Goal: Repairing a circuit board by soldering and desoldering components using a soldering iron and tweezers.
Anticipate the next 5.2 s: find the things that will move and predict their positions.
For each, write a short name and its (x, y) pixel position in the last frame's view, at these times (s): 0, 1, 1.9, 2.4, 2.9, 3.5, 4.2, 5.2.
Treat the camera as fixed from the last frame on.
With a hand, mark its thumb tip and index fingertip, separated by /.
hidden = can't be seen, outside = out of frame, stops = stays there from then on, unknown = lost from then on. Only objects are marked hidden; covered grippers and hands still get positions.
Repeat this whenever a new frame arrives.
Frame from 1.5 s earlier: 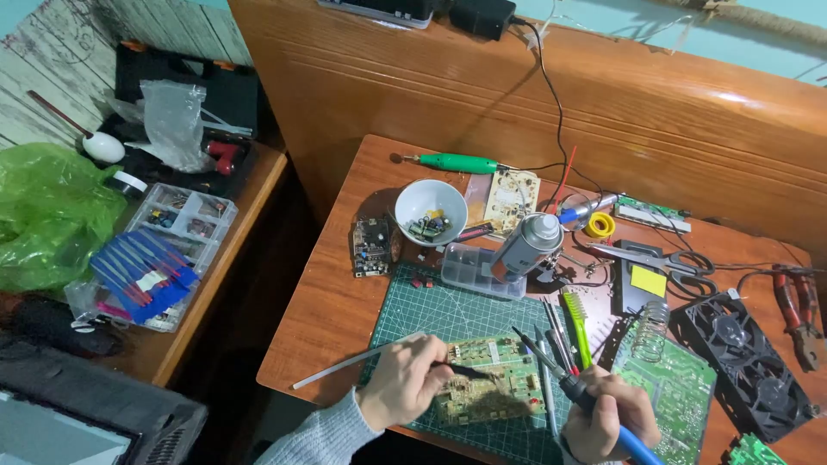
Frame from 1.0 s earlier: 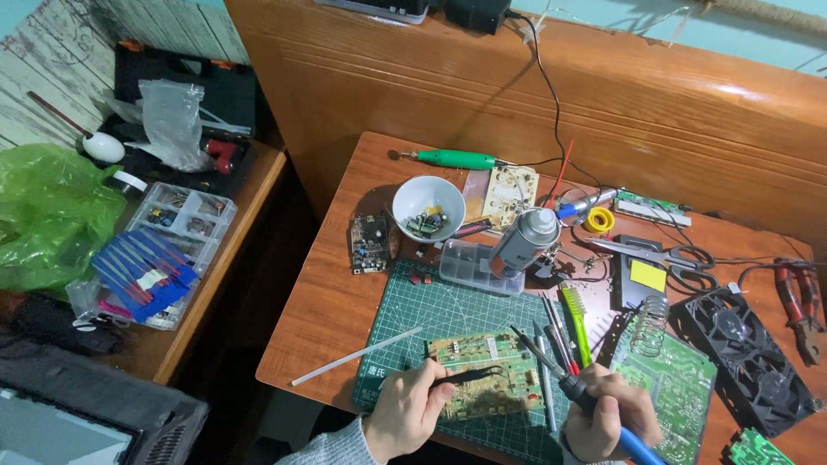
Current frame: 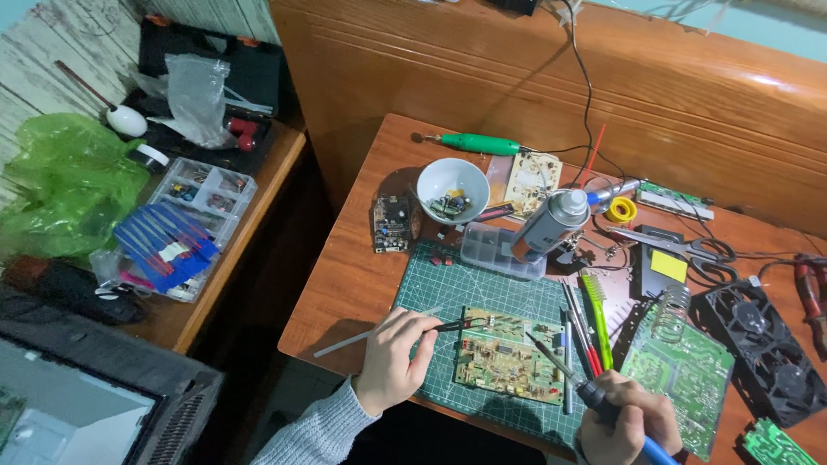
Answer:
blue-handled soldering iron: (603, 404) (613, 397) (611, 395) (614, 397) (602, 399) (587, 390) stops
black curved tweezers: (452, 325) (496, 366) (516, 358) (520, 359) (478, 336) stops
left hand: (434, 333)/(440, 326) (484, 368)/(481, 364) (495, 356)/(499, 367) (502, 359)/(505, 369) (462, 333)/(468, 334) (460, 333)/(469, 332) (469, 338)/(468, 337) (455, 338)/(470, 335)
right hand: (632, 402)/(612, 401) (624, 383)/(607, 378) (627, 388)/(610, 384) (631, 391)/(609, 383) (606, 377)/(592, 374) (578, 358)/(567, 366) stops

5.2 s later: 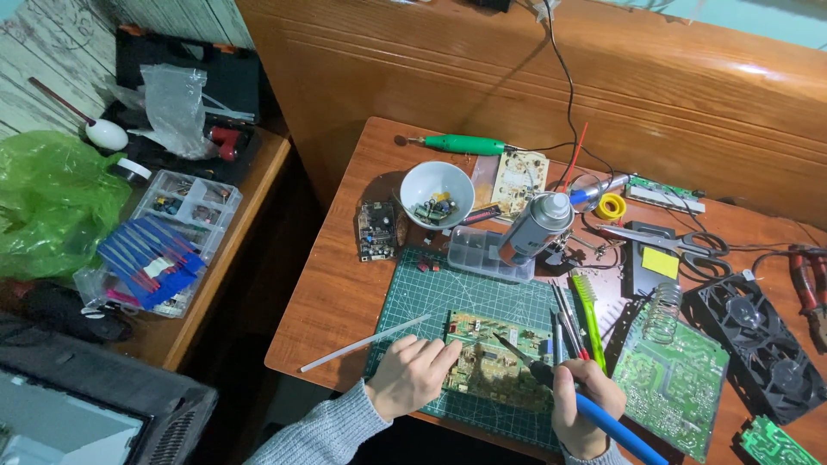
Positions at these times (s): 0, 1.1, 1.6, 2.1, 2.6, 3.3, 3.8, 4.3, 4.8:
right hand: (563, 366)/(555, 374) (567, 365)/(558, 371) (559, 362)/(552, 371) (552, 359)/(547, 368) (556, 359)/(551, 368) (549, 356)/(544, 365) (556, 359)/(550, 369) (547, 358)/(542, 366) (549, 362)/(543, 369)

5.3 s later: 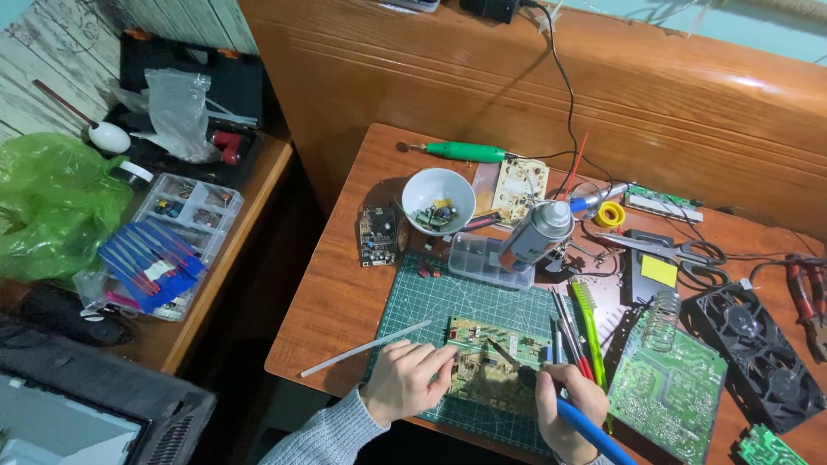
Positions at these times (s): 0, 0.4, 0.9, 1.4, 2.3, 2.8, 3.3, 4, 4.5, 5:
left hand: (449, 358)/(455, 351) (449, 358)/(455, 351) (450, 358)/(456, 351) (450, 357)/(455, 352) (450, 359)/(456, 352) (449, 360)/(455, 353) (446, 357)/(451, 345) (446, 355)/(453, 344) (437, 357)/(426, 367) (441, 351)/(439, 349)

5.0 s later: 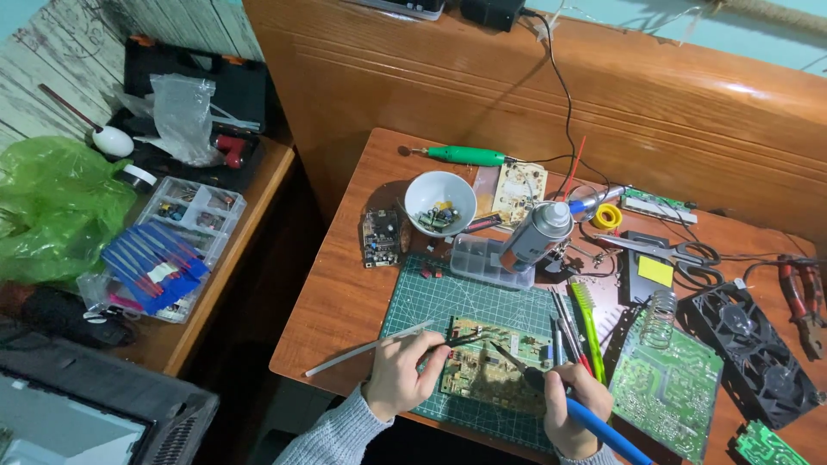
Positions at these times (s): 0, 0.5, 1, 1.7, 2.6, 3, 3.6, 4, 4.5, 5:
left hand: (446, 348)/(444, 347) (448, 346)/(450, 340) (446, 344)/(444, 345) (442, 341)/(434, 352) (437, 336)/(444, 331) stops

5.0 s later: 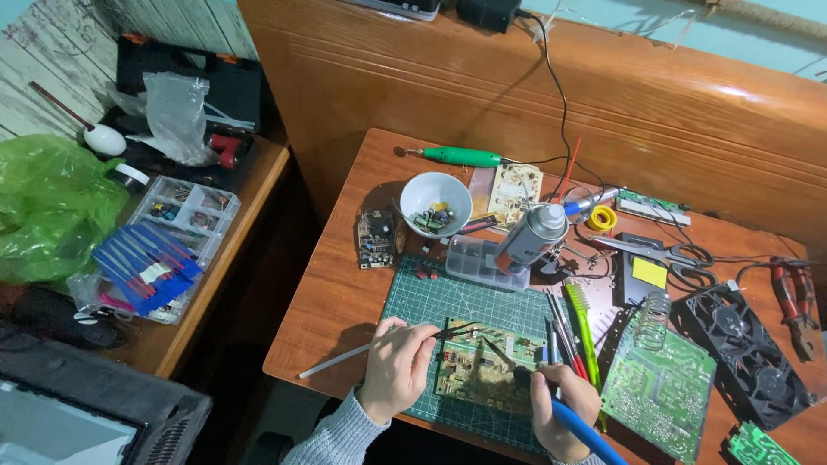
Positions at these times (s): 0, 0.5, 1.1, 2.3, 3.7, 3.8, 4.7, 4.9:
blue-handled soldering iron: (553, 404) (550, 409) (549, 408) (553, 404) (567, 412) stops
right hand: (537, 371)/(534, 379) (532, 374)/(530, 386) (532, 374)/(529, 384) (535, 371)/(531, 379) (556, 379)/(550, 389) stops

